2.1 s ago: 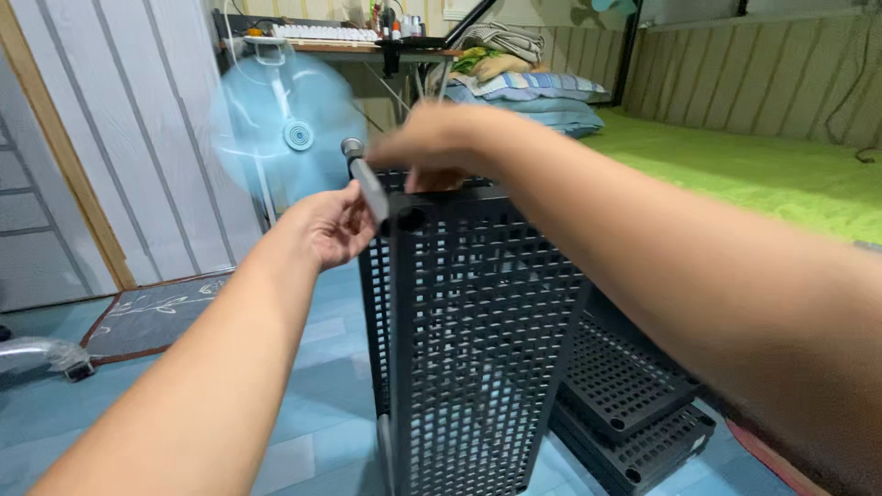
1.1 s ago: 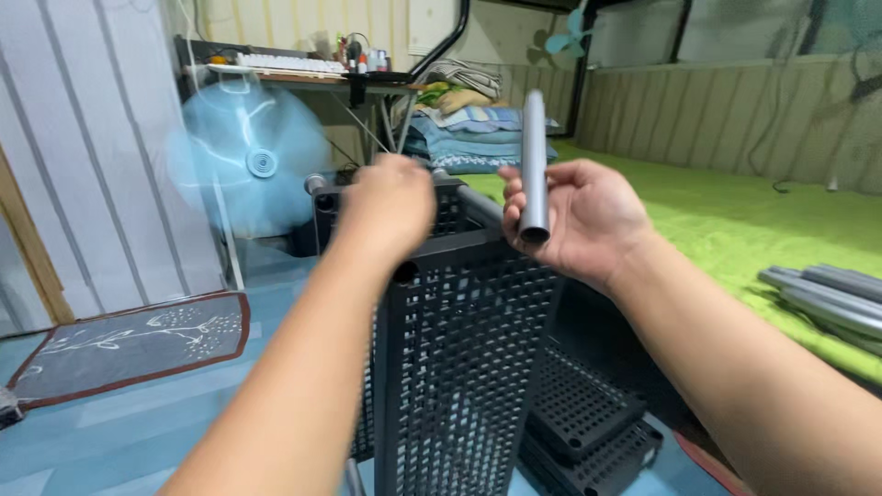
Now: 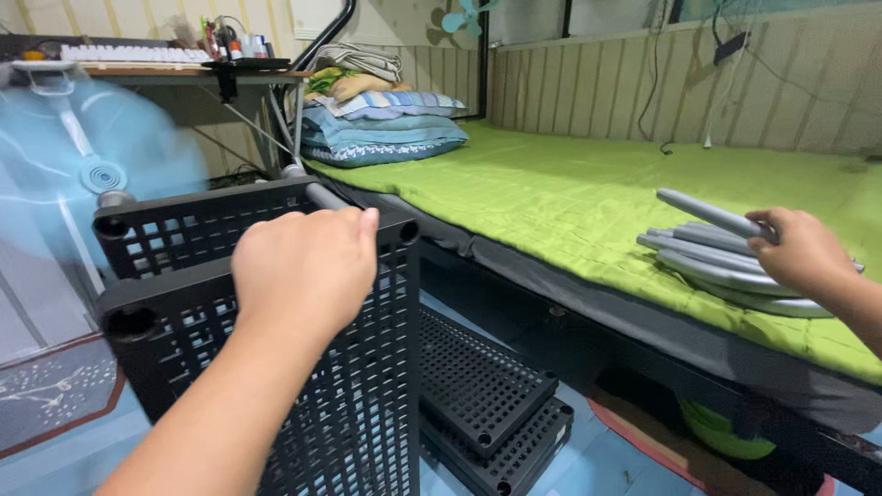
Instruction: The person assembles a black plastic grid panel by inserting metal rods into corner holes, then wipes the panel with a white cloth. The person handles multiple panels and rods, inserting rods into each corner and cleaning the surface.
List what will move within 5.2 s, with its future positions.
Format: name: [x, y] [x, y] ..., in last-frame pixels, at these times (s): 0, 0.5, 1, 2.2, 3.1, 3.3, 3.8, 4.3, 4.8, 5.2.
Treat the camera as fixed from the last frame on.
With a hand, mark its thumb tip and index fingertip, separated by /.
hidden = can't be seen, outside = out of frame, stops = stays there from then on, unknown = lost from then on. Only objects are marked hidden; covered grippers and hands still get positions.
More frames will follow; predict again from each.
black plastic grid panel: [310, 379] [303, 403] [303, 398] [317, 402] [341, 385] [336, 392] [337, 404] [346, 398] [342, 393] [331, 379]
short gray metal rod: [717, 216] [634, 241] hidden [651, 257] stops
short gray metal rod: [325, 197] [325, 197] [325, 197] [352, 209] [373, 198] [366, 176] [321, 191] [446, 155] [612, 228] [623, 247]
left hand: [370, 219]/[349, 253] [357, 218]/[336, 249] [355, 216]/[338, 247] [336, 181]/[354, 214] [330, 174]/[349, 174] [313, 135]/[339, 143] [253, 174]/[279, 170] [381, 132]/[393, 148] [447, 230]/[405, 218] [435, 234]/[397, 223]
right hand: [746, 241]/[748, 215] [617, 265]/[619, 259] [616, 280]/[620, 256] [397, 216]/[381, 226] [408, 213]/[397, 233] [406, 214]/[396, 229] [413, 201]/[397, 217] [509, 133]/[505, 146] [619, 241]/[613, 248] [612, 259]/[603, 265]

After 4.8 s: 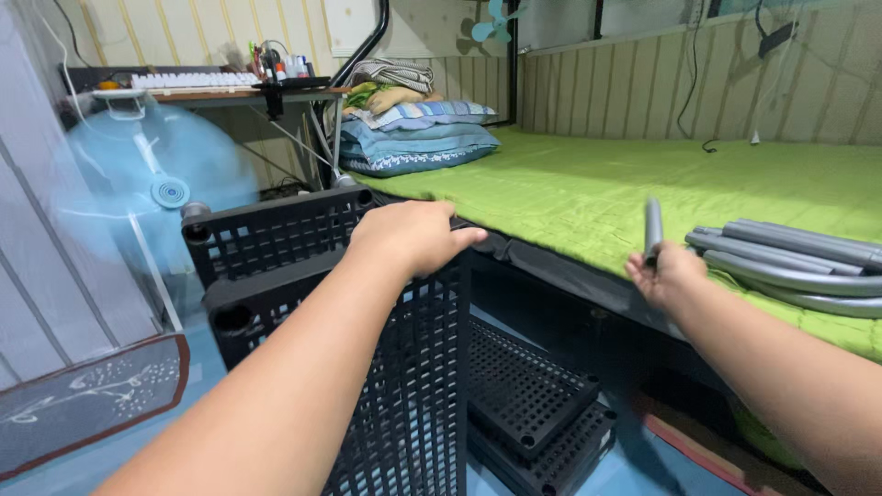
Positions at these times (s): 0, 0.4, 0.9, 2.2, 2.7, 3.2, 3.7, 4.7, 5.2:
black plastic grid panel: [386, 386] [377, 371] [368, 377] [382, 390] [427, 387] [437, 379] [434, 399] [439, 404] [430, 399]
black grid panel with gray feet: [276, 248] [276, 248] [276, 248] [269, 351] [192, 432] outside stops
short gray metal rod: [652, 231] [664, 251] [676, 256] stops
short gray metal rod: hidden hidden hidden hidden [352, 492] [352, 492] [352, 492] [352, 492] outside
left hand: [484, 233]/[444, 223] [473, 236]/[437, 227] [469, 239]/[433, 229] [259, 296]/[234, 275] [237, 408]/[157, 418] outside outside outside outside
right hand: [660, 245]/[653, 252] [653, 264]/[643, 270] [587, 249]/[572, 252] [295, 465]/[426, 359] [410, 418]/[416, 363] [421, 434]/[430, 373] [427, 466]/[427, 424] [426, 459]/[428, 408] outside/[413, 471]

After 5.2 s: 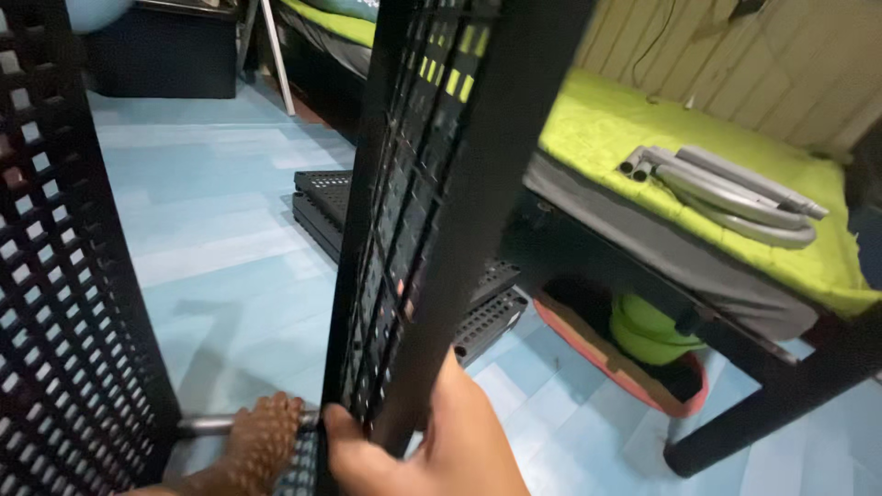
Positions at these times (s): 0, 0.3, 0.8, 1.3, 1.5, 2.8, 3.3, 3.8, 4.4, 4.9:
black plastic grid panel: [420, 220] [394, 219] [292, 241] [293, 214] [305, 210] [275, 144] [295, 134] [393, 96] [437, 154] [478, 174]
short gray metal rod: [248, 423] [249, 422] [268, 415] [269, 367] [263, 368] [301, 358] [304, 394] [309, 363] [275, 327] [311, 339]
left hand: [283, 431]/[288, 406] [285, 433]/[292, 409] [270, 423]/[307, 398] [303, 362]/[303, 357] [301, 359]/[300, 355] [321, 339]/[318, 341] [339, 334]/[336, 349] [359, 294]/[341, 307] [324, 326]/[293, 352] [340, 345]/[316, 369]
right hand: [351, 409]/[383, 298] [422, 267]/[417, 223] [323, 281]/[327, 223] [328, 243]/[333, 182] [335, 225]/[345, 170] [319, 179]/[321, 96] [380, 175]/[383, 89] [466, 54]/outside [503, 167]/[522, 132] [525, 185]/[543, 155]

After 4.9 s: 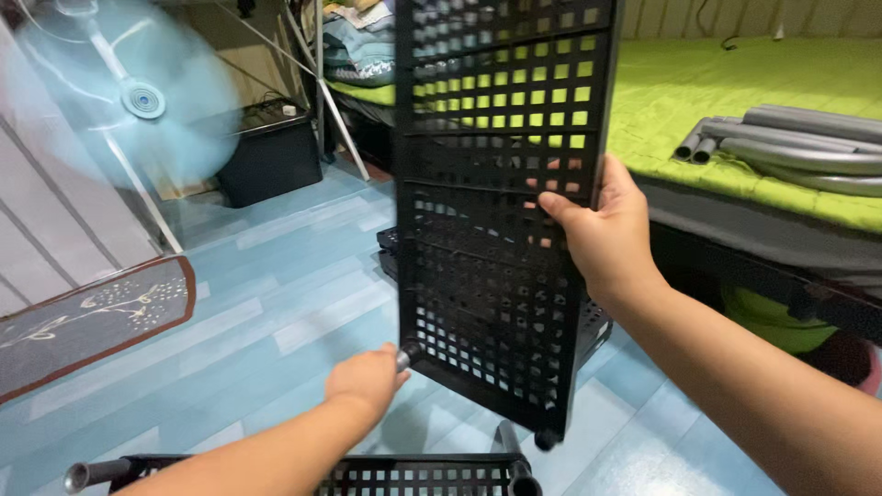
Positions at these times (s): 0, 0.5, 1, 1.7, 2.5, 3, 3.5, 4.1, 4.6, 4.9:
black plastic grid panel: [496, 200] [485, 178] [469, 180] [389, 217] [479, 245] [483, 253] [471, 266] [473, 275] stops
short gray metal rod: [379, 372] [353, 386] [458, 266] [317, 237] [361, 438] [298, 446] [352, 364] [387, 277] [483, 187] [631, 154]
left hand: [423, 370]/[407, 394] [403, 322]/[389, 336] [509, 177]/[457, 176] [289, 176]/[288, 180] [413, 452]/[396, 429] [351, 447]/[373, 421] [359, 369]/[374, 350] [411, 262]/[385, 263] [444, 144]/[455, 162] [477, 218]/[474, 221]
right hand: [542, 199]/[553, 167] [546, 202]/[550, 175] [490, 265]/[499, 226] [550, 258]/[523, 288] [537, 255]/[529, 259] [551, 258]/[545, 274] [563, 274]/[553, 282] [498, 277]/[505, 284] [542, 224]/[526, 244] [631, 160]/[615, 171]

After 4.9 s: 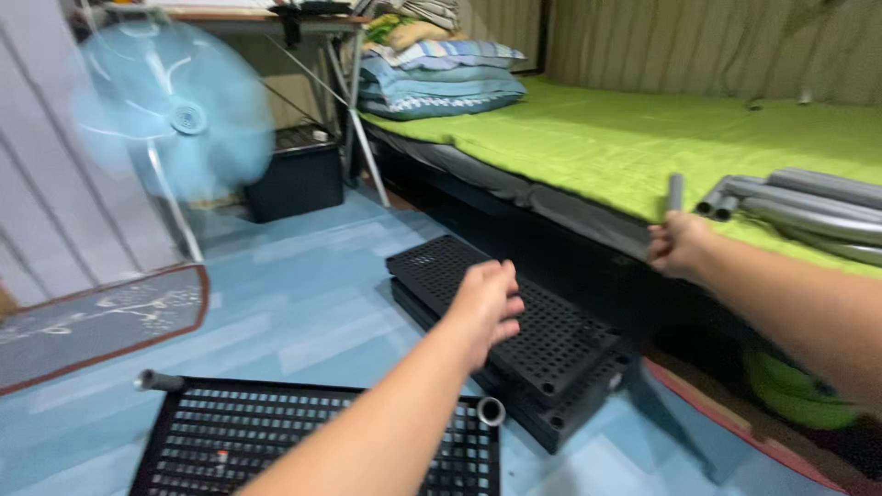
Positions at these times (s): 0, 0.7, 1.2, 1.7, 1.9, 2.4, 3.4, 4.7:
black grid panel with gray feet: [310, 448] [310, 448] [310, 448] [310, 448] [310, 448] outside [338, 407] [377, 438]
short gray metal rod: [506, 487] [506, 487] [506, 487] [506, 487] outside outside [487, 267] outside
left hand: [510, 264]/[507, 265] [483, 318]/[489, 320] [386, 406]/[387, 398] outside outside outside [337, 382]/[347, 391] outside/[422, 492]
right hand: [673, 216]/[656, 226] [681, 198]/[670, 202] [597, 256]/[592, 259] outside outside outside [454, 355]/[455, 345] outside

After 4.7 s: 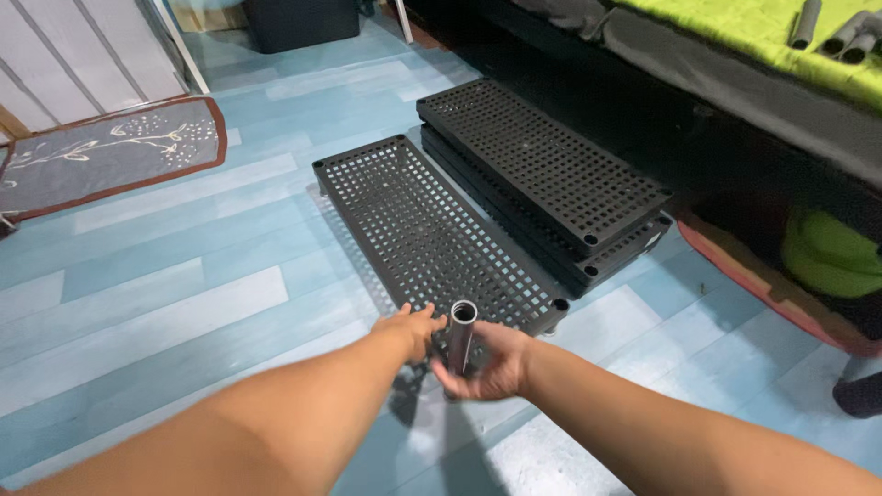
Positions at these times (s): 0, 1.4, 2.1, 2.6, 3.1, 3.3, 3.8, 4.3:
black grid panel with gray feet: [430, 241] [423, 221] [434, 213] [429, 212] [429, 212] [429, 212] [428, 219] [420, 225]
short gray metal rod: [460, 338] [595, 241] outside outside outside stops
left hand: [420, 353]/[445, 316] [401, 317]/[441, 285] [413, 329]/[432, 286] [414, 313]/[419, 299] [408, 319]/[419, 298] [413, 321]/[427, 290] [420, 312]/[429, 282] [472, 274]/[461, 284]
right hand: [455, 323]/[447, 347] [602, 250]/[580, 248] [846, 2]/[848, 4] outside/[841, 22] [771, 33]/[865, 2] [630, 146]/[678, 118] [552, 214]/[587, 186] [698, 100]/[751, 70]

